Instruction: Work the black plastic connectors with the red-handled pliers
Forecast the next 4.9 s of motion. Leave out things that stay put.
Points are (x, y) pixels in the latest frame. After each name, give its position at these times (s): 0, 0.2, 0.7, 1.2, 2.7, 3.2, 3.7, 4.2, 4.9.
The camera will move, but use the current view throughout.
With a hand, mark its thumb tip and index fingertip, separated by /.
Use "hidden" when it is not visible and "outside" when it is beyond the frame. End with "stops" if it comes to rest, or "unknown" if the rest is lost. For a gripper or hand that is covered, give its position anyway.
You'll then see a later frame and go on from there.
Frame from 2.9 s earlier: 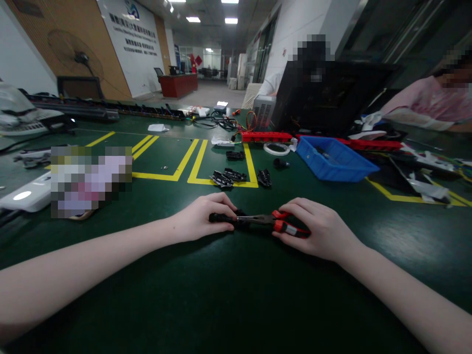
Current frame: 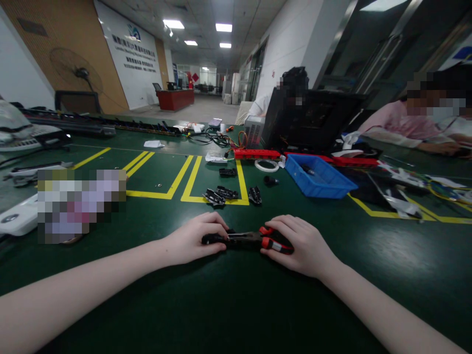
right hand: (265, 248)/(265, 227) (264, 249)/(267, 228) (264, 246)/(267, 224) (264, 250)/(266, 231) (262, 251)/(264, 233) (264, 252)/(265, 234) (262, 251)/(264, 234) (262, 250)/(264, 229) (261, 255)/(263, 236)

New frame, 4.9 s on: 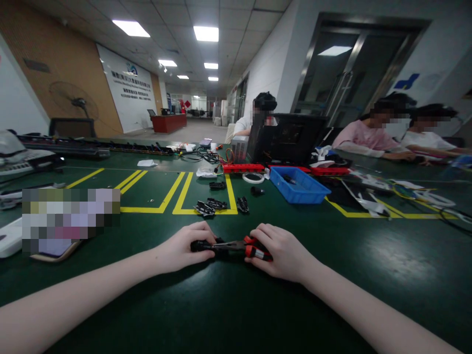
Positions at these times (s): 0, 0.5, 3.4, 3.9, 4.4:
red-handled needle-nose pliers: (246, 247) (249, 245) (254, 232) (252, 230) (239, 228)
left hand: (213, 253)/(216, 250) (213, 253)/(216, 250) (221, 251)/(237, 222) (214, 251)/(219, 246) (215, 253)/(217, 247)

